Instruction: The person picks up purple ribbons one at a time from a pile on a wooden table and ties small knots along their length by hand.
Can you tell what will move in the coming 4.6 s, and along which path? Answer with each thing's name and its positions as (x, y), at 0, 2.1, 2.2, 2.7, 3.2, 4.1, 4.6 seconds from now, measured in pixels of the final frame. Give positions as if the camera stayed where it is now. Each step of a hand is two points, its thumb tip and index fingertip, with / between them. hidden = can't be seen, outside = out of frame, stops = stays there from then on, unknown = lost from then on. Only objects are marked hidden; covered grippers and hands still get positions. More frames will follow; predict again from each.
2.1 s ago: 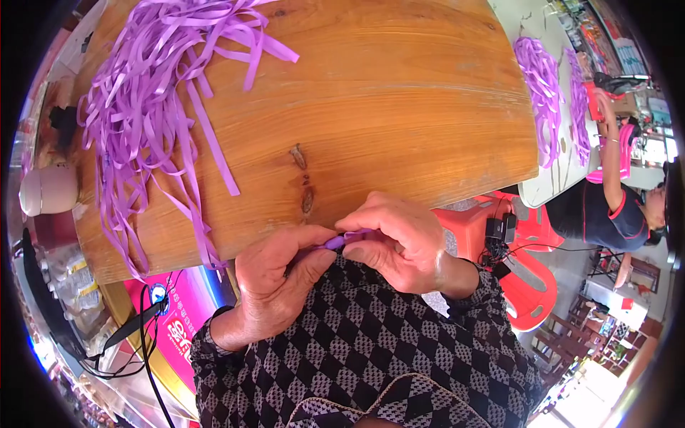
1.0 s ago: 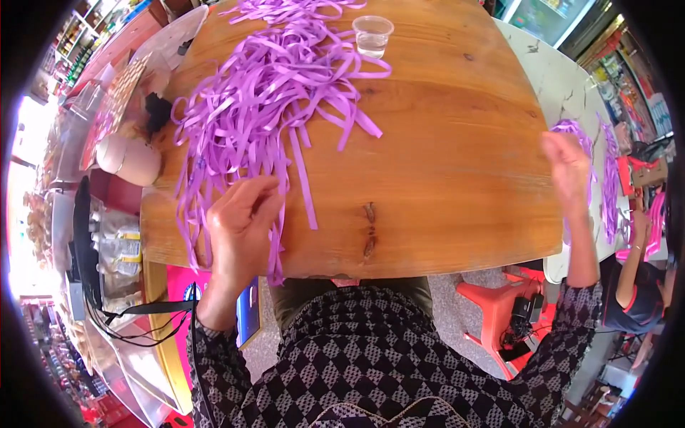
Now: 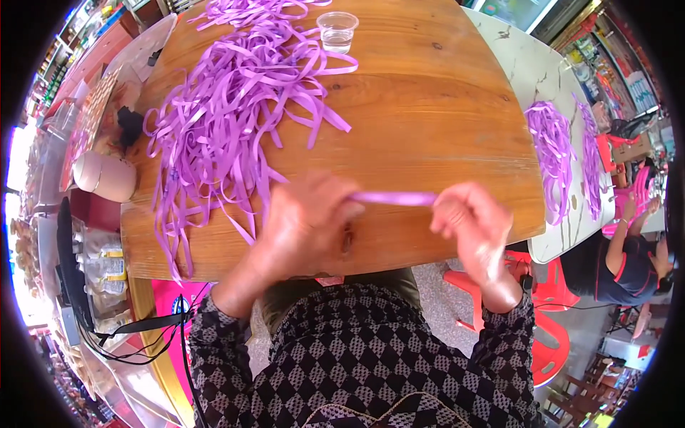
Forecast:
purple ribbon: (369, 197) (366, 161) (367, 161) (373, 162) (366, 177) stops
left hand: (353, 210)/(351, 195) (373, 244)/(370, 232) (368, 237)/(364, 227) (360, 236)/(356, 229) (362, 230)/(365, 232) (367, 253)/(370, 241) (372, 262)/(368, 240)
right hand: (440, 199)/(439, 207) (376, 239)/(381, 233) (378, 232)/(379, 230) (368, 245)/(365, 243) (380, 247)/(382, 232) (378, 248)/(391, 239) (376, 253)/(384, 247)

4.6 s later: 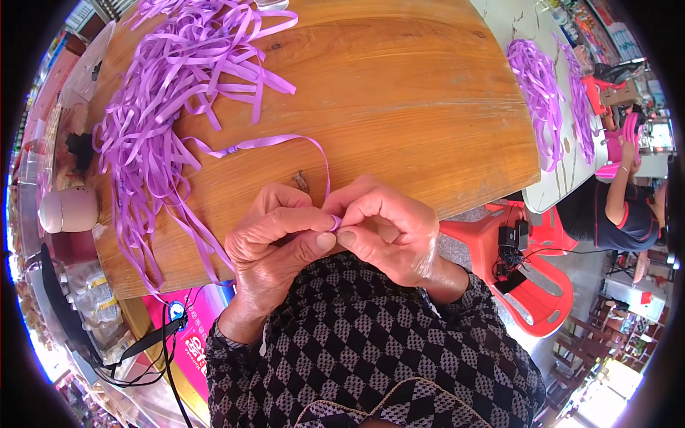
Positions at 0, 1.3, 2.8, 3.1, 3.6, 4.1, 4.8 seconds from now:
purple ribbon: (316, 143) (288, 176) (296, 176) (305, 168) (307, 168) (311, 165) (318, 159)
left hand: (336, 247)/(327, 221) (329, 234)/(325, 225) (348, 229)/(351, 225) (350, 221)/(354, 222) (363, 230)/(364, 232) (376, 231)/(374, 233) (382, 216)/(379, 221)
right hand: (340, 236)/(348, 226) (345, 227)/(349, 221) (365, 232)/(376, 213) (358, 240)/(371, 208) (372, 241)/(375, 223) (383, 240)/(388, 221) (387, 236)/(400, 209)

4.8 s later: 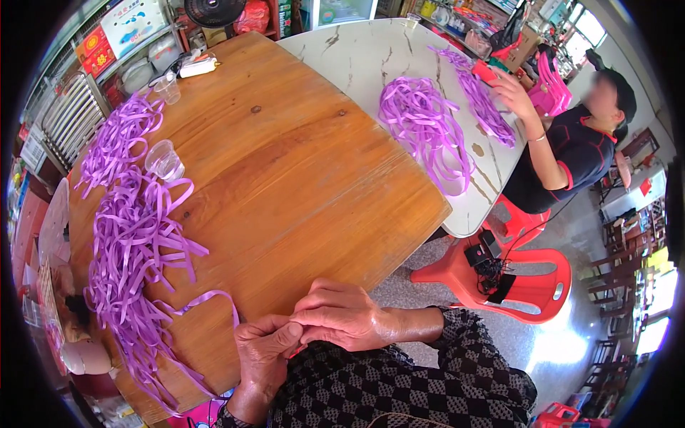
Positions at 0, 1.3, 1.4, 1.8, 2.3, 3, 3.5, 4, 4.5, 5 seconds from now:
purple ribbon: (232, 303) (231, 308) (232, 308) (230, 308) (230, 311) (233, 315) (230, 317) (231, 317) (233, 322) (236, 327)
left hand: (294, 324)/(299, 326) (285, 330)/(286, 329) (288, 332)/(288, 329) (289, 336)/(288, 334) (286, 338)/(286, 336) (275, 350)/(273, 351) (283, 347)/(280, 345) (285, 342)/(282, 333) (284, 348)/(288, 347) (296, 364)/(295, 365)
right hand: (305, 337)/(297, 318) (302, 348)/(287, 321) (300, 347)/(290, 323) (303, 334)/(301, 327) (301, 343)/(296, 327) (301, 349)/(298, 338) (308, 327)/(296, 321) (304, 324)/(298, 324) (297, 353)/(300, 347) (306, 361)/(308, 354)

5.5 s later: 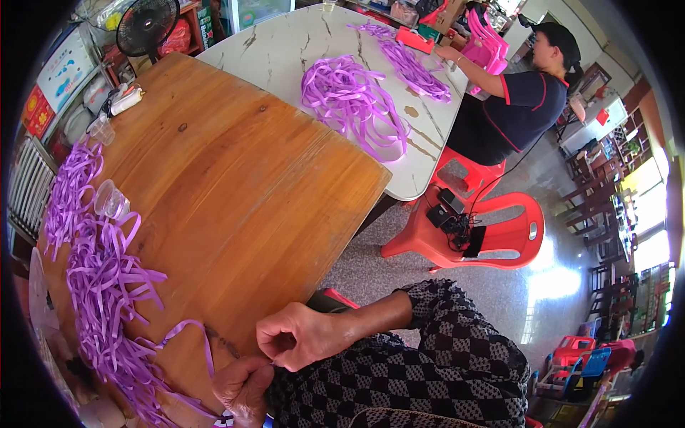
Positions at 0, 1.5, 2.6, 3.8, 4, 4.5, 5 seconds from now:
purple ribbon: (207, 342) (200, 351) (183, 334) (212, 327) (235, 331) (231, 348) (233, 352)
left hand: (268, 369)/(264, 365) (262, 361)/(254, 360) (106, 400)/(107, 394) (199, 342)/(211, 341) (228, 337)/(229, 322) (245, 349)/(236, 343) (233, 351)/(224, 345)
right hand: (278, 366)/(278, 356) (269, 357)/(266, 349) (252, 256)/(246, 253) (264, 303)/(262, 300) (255, 343)/(250, 343) (234, 337)/(227, 332) (230, 341)/(233, 341)

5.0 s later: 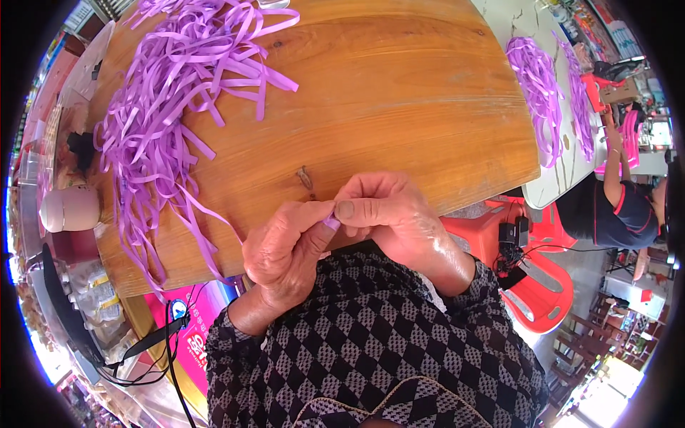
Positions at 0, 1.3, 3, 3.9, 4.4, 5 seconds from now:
purple ribbon: (332, 223) (340, 214) (347, 221) (349, 212) (355, 214) (363, 212)
left hand: (331, 221)/(328, 207) (330, 222)/(332, 205) (342, 221)/(342, 212) (337, 209)/(349, 202) (350, 214)/(350, 209) (353, 211)/(358, 208)
right hand: (344, 208)/(339, 209) (352, 214)/(355, 201) (355, 223)/(366, 207) (370, 214)/(367, 205) (369, 212)/(377, 200) (369, 215)/(371, 195)

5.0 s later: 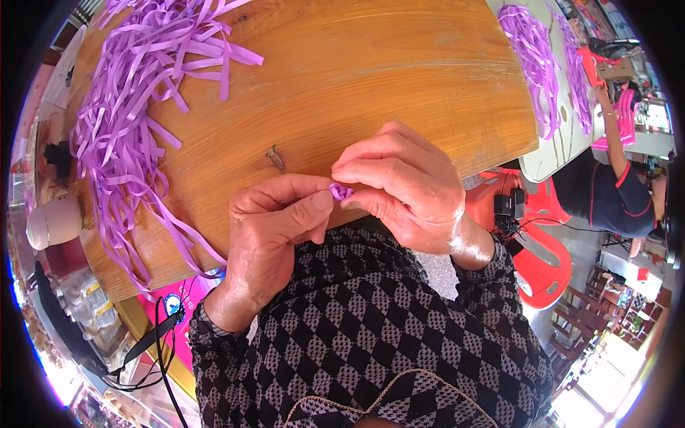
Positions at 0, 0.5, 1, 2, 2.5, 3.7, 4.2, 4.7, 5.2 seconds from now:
purple ribbon: (339, 192) (343, 194) (347, 194) (351, 201) (344, 211) (349, 227) (350, 214) (346, 222) (353, 243)
left hand: (328, 191)/(335, 188) (335, 195)/(337, 191) (339, 197)/(338, 187) (343, 207)/(342, 197) (335, 212)/(335, 208) (343, 226)/(338, 223) (338, 216)/(338, 215) (336, 216)/(338, 217) (338, 243)/(334, 239)
right hand: (347, 195)/(346, 172) (353, 196)/(356, 184) (355, 200)/(357, 181) (359, 206)/(363, 182) (356, 217)/(361, 197) (354, 233)/(364, 223) (366, 237)/(357, 187) (349, 234)/(358, 213) (364, 256)/(371, 234)

